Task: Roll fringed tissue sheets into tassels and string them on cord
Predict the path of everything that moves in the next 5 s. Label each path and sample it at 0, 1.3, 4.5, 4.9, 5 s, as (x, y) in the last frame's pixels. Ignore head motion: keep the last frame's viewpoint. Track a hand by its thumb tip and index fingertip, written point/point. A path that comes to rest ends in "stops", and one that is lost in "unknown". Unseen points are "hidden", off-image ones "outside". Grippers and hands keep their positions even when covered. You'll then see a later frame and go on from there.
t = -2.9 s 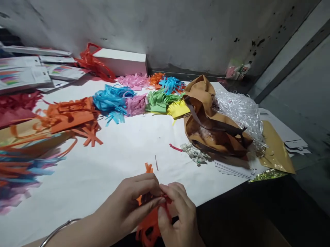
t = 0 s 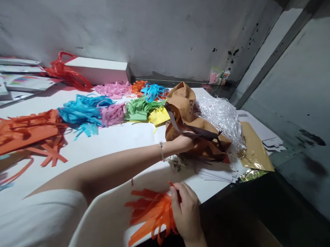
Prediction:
orange tissue tassel: (155, 210) outside outside stops
stack of folded red fringed tissue: outside outside outside (80, 171) (104, 185)
left hand: (205, 138)/(205, 137) (58, 246)/(72, 245) unknown
right hand: (175, 190)/(170, 194) outside unknown

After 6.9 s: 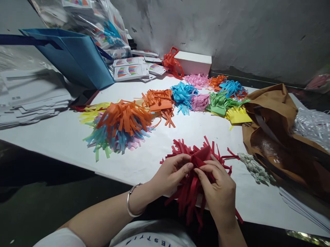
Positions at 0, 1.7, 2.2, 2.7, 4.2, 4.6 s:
stack of folded red fringed tissue: (196, 172) (139, 77) (120, 72) (129, 92) stops
red fringed tissue sheet: hidden hidden hidden (214, 159) (214, 173) (216, 167)
left hand: (194, 165)/(195, 164) (96, 31)/(97, 36) (106, 60)/(109, 61) (160, 107)/(167, 96) (216, 149)/(212, 160) (223, 125)/(210, 140)

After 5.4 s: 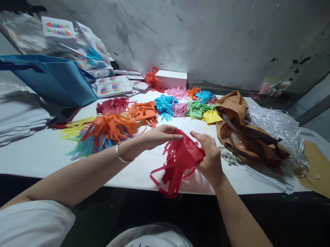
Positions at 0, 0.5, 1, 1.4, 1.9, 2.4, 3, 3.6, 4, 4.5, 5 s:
red fringed tissue sheet: (183, 156) (178, 158) (179, 161) (215, 139) (171, 157) (175, 161) (175, 162) (175, 164) (177, 162) (175, 160) (173, 163)
left hand: (186, 138)/(185, 140) (174, 151)/(174, 157) (170, 158)/(190, 176) (191, 152)/(191, 155) (144, 152)/(146, 147) (167, 171)/(172, 171) (165, 173)/(172, 174) (167, 173)/(172, 175) (168, 158)/(164, 164) (167, 158)/(166, 162) (137, 141)/(141, 138)
right hand: (192, 147)/(189, 135) (196, 148)/(187, 138) (197, 146)/(189, 138) (238, 134)/(234, 121) (187, 171)/(180, 161) (181, 175)/(179, 169) (180, 175)/(177, 174) (184, 176)/(177, 172) (184, 158)/(185, 164) (182, 167)/(177, 165) (182, 166)/(184, 165)

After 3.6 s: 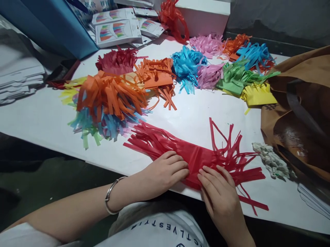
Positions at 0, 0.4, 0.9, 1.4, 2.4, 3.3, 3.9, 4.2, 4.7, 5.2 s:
red fringed tissue sheet: (194, 162) (196, 158) (194, 155) (190, 157) (195, 159) (194, 157) (190, 161) (195, 161) (191, 159) (190, 163)
left hand: (182, 174)/(188, 176) (184, 149)/(179, 155) (184, 149)/(181, 152) (143, 122)/(150, 117) (191, 163)/(194, 162) (181, 149)/(176, 151) (184, 157)/(182, 161) (183, 154)/(178, 158) (183, 153)/(182, 155) (186, 157)/(184, 160)
right hand: (206, 183)/(197, 176) (208, 157)/(207, 163) (205, 170)/(197, 164) (203, 165)/(206, 163) (206, 171)/(200, 161) (207, 155)/(206, 153) (203, 166)/(195, 164) (211, 168)/(208, 167) (203, 164)/(196, 163) (200, 165)/(194, 165)

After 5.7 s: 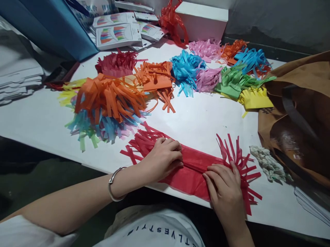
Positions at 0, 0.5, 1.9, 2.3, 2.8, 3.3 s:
red fringed tissue sheet: (193, 167) (197, 169) hidden outside outside outside
left hand: (183, 161)/(180, 164) (185, 159)/(183, 163) (217, 217)/(233, 221) outside outside outside
right hand: (209, 175)/(204, 175) (208, 168)/(206, 170) unknown

